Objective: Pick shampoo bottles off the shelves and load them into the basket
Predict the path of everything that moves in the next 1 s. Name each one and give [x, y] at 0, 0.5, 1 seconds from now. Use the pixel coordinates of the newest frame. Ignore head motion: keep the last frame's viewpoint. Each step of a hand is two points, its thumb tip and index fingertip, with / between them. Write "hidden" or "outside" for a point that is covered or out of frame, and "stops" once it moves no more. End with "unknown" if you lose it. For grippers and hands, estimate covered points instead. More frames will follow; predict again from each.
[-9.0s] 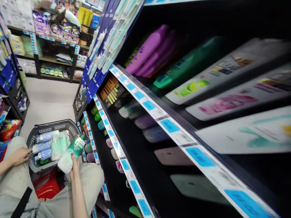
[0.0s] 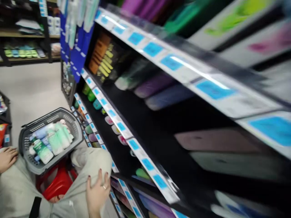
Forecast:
grey shopping basket: [51, 140] [53, 141] [58, 140]
left hand: [23, 157]/[23, 153] [16, 158]/[17, 158] [14, 161]/[15, 162]
right hand: [92, 175]/[100, 168] [62, 158]/[61, 155] [42, 162]/[48, 150]

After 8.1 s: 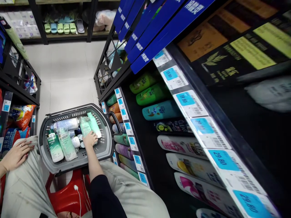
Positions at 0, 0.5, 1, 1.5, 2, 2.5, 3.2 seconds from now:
dark green and white bottle: [55, 147] [55, 147] [55, 147] [55, 147] [55, 147] [54, 148] [84, 132]
pale green wrapped bottle: [67, 144] [67, 144] [67, 144] [70, 143] [88, 125] [87, 130] [87, 130]
right hand: [84, 137]/[92, 132] [74, 149]/[76, 148] [75, 146]/[77, 147] [67, 147]/[75, 141] [87, 131]/[97, 126] [55, 150]/[62, 143] [79, 138]/[89, 133]

